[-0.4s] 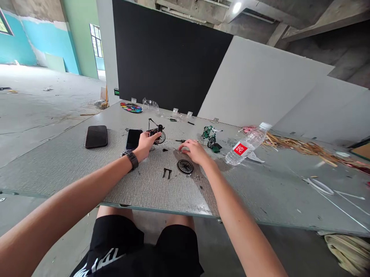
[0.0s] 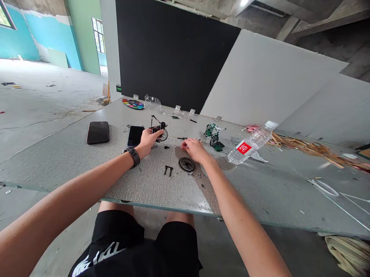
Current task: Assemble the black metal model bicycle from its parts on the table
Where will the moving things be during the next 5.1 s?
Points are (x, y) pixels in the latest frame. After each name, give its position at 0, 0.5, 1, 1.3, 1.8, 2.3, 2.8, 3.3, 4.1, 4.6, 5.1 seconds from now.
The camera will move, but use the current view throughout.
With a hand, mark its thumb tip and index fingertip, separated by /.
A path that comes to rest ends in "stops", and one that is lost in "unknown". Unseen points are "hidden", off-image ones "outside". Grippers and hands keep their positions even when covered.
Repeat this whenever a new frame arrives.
black model bicycle frame with wheel: (159, 130) (159, 130) (159, 131) (159, 130) (159, 131) (163, 132) (169, 138) (171, 140) (177, 138) stops
left hand: (164, 131)/(159, 134) (164, 130)/(157, 135) (165, 130)/(159, 134) (165, 130)/(158, 135) (165, 131)/(159, 135) (168, 132)/(163, 136) (174, 138)/(171, 141) (170, 128)/(172, 139) (167, 126)/(170, 134) (171, 131)/(170, 134) (170, 131)/(169, 132)
right hand: (182, 147)/(181, 148) (181, 148)/(177, 147) (180, 147)/(176, 148) (181, 145)/(177, 147) (183, 141)/(180, 142) (176, 138)/(176, 141) (173, 139)/(171, 141) (174, 140)/(173, 142) (181, 136)/(180, 139) stops

